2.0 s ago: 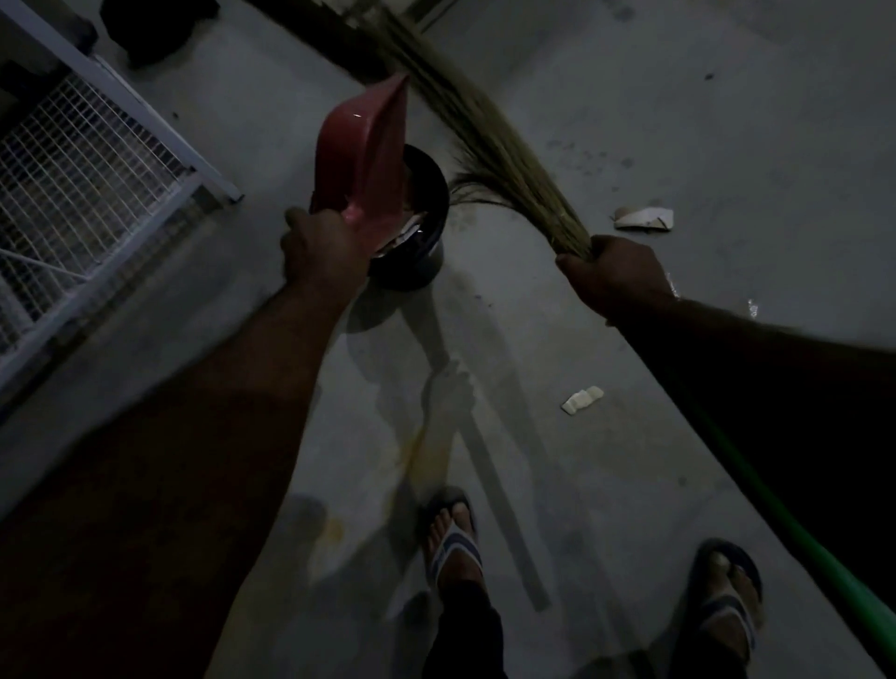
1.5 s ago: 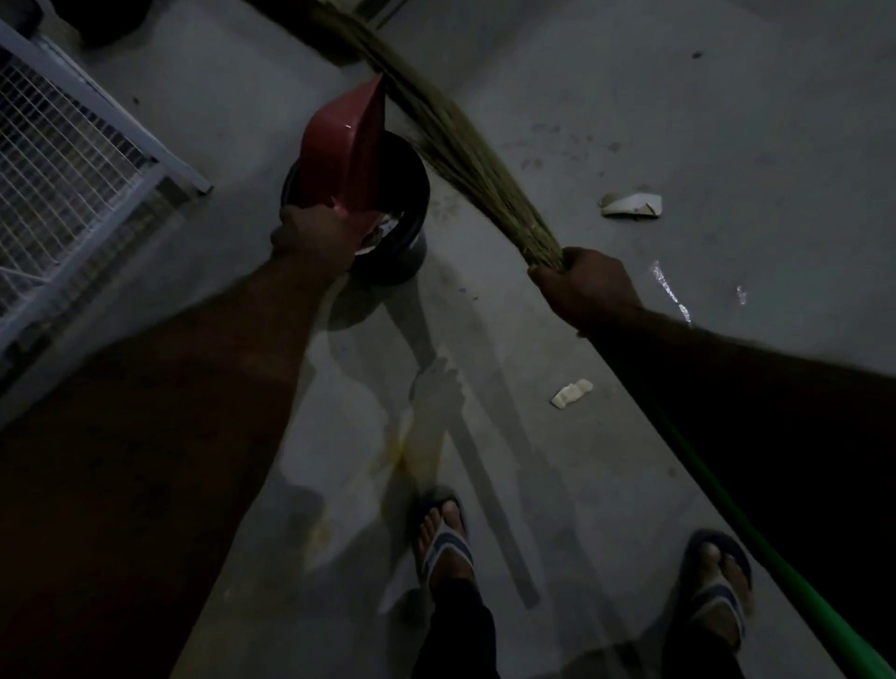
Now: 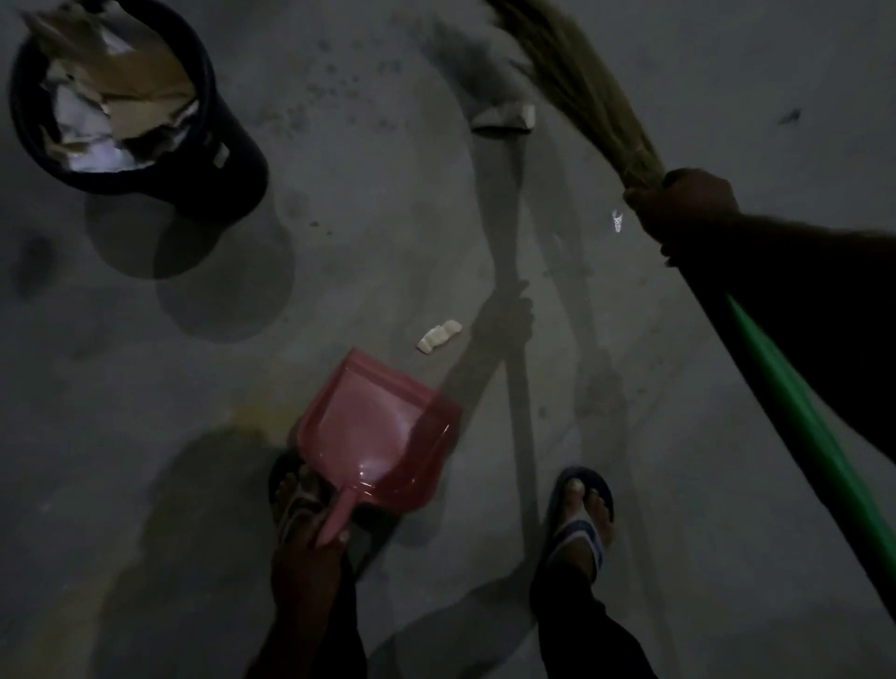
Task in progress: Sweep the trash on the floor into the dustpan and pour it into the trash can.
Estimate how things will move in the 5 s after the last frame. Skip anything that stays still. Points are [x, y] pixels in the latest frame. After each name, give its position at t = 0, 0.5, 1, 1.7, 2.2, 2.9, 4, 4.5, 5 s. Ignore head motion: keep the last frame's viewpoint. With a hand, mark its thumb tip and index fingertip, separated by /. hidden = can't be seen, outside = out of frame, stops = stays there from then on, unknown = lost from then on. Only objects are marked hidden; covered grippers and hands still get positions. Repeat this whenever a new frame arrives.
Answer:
red plastic dustpan: hidden [440, 287] [425, 266] [496, 240] [732, 93] [766, 144] [681, 84] [458, 105] [499, 99]
grass broom with green handle: [651, 189] [638, 253] [665, 307] [732, 299] outside outside outside [830, 117] [733, 71]
larger cardboard scrap: [504, 119] [466, 170] [399, 241] [423, 246] [575, 135] [641, 163] [569, 132] [384, 158] [439, 141]
small crumpled paper scrap: [440, 335] [465, 247] hidden hidden hidden hidden hidden hidden hidden
right hand: [624, 194]/[649, 216] [630, 265]/[651, 272] [649, 318]/[664, 305] [709, 307]/[709, 301] outside outside outside unknown

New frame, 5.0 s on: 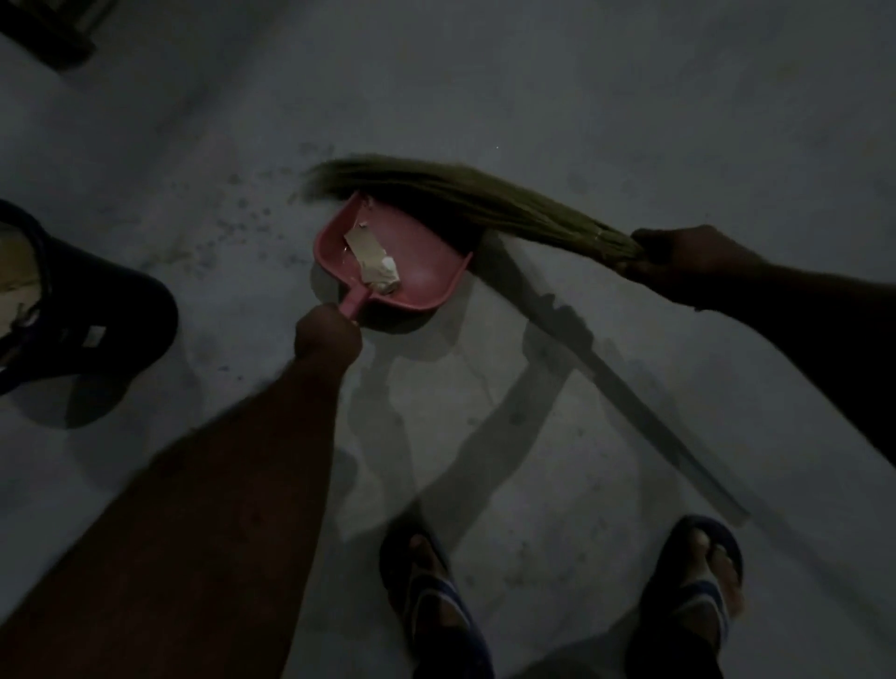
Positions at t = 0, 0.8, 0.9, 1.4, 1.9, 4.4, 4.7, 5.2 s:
red plastic dustpan: [392, 256] [368, 322] [369, 311] [300, 358] [319, 443] outside outside outside
grass broom with green handle: [633, 252] [552, 356] [558, 381] [547, 287] [511, 381] [136, 458] outside outside
larger cardboard scrap: [370, 256] [340, 327] [335, 343] [262, 377] [288, 466] outside outside hidden
left hand: [346, 318]/[340, 320] [335, 407]/[337, 426] [323, 401]/[332, 408] [253, 490]/[253, 483] [284, 558]/[279, 552] outside outside outside
right hand: [617, 261]/[628, 255] [541, 359]/[554, 359] [548, 392]/[560, 381] [529, 293]/[541, 290] [499, 390]/[518, 380] [102, 494]/[144, 455] outside outside

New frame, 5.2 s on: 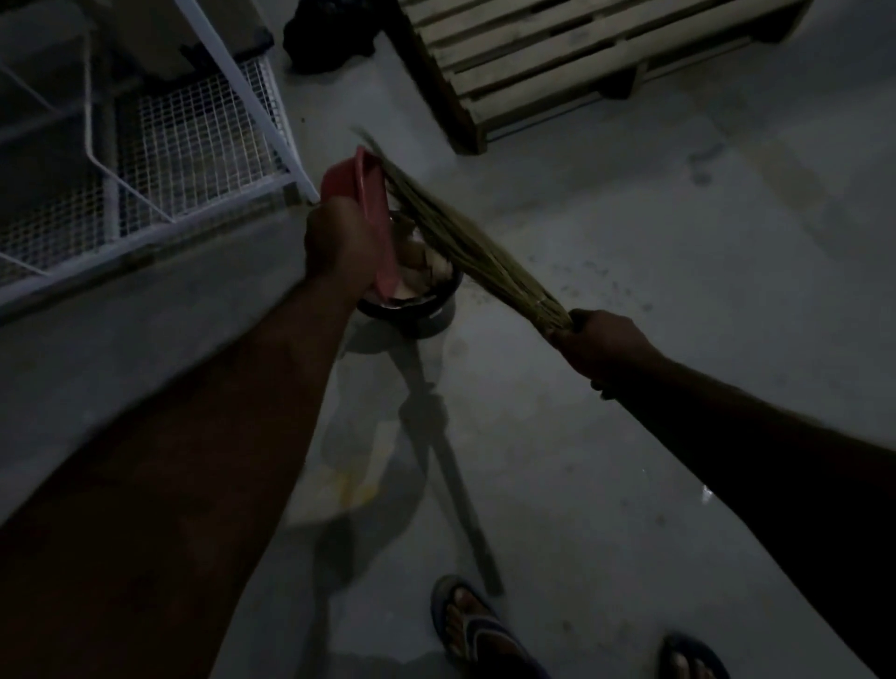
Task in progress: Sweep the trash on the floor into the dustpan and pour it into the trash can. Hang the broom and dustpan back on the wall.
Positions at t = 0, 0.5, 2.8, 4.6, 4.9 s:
red plastic dustpan: [364, 217] [351, 241] hidden hidden hidden
grass broom with green handle: [564, 329] [532, 338] hidden hidden hidden
left hand: [374, 217]/[351, 218] [364, 249]/[347, 252] unknown
right hand: [548, 328]/[563, 338] [518, 342]/[543, 354] unknown

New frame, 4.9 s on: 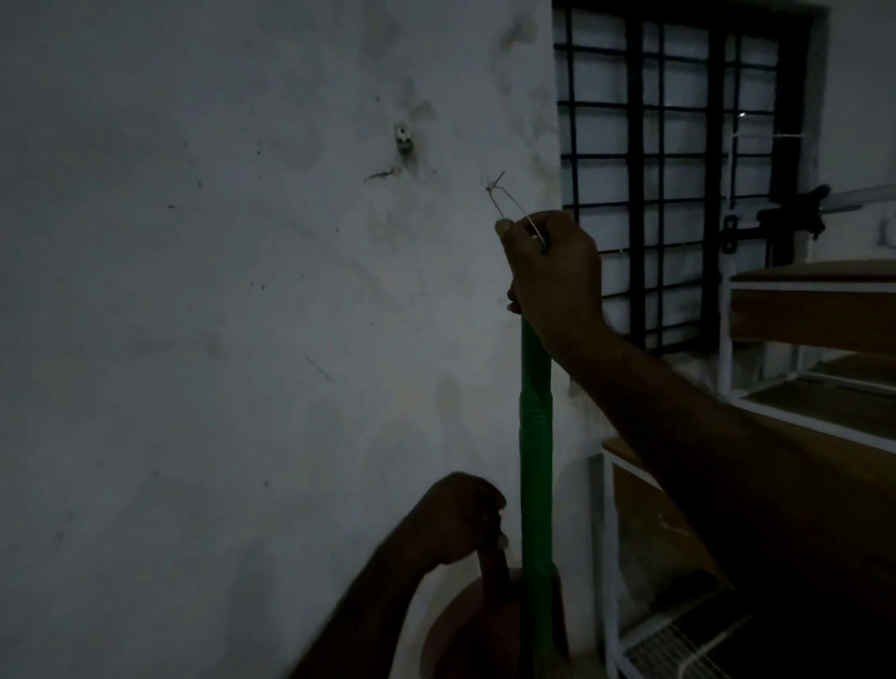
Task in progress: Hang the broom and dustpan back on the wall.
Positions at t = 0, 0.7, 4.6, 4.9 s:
red plastic dustpan: [487, 630] [448, 364] [419, 263] [418, 268]
grass broom with green handle: [539, 637] [484, 406] [440, 286] [438, 292]
left hand: [512, 536]/[505, 500] [443, 277]/[442, 272] [402, 142]/[403, 139] [411, 151]/[411, 146]
right hand: [506, 220]/[514, 245] [441, 254]/[445, 258] [416, 140]/[414, 147] [417, 149]/[412, 152]

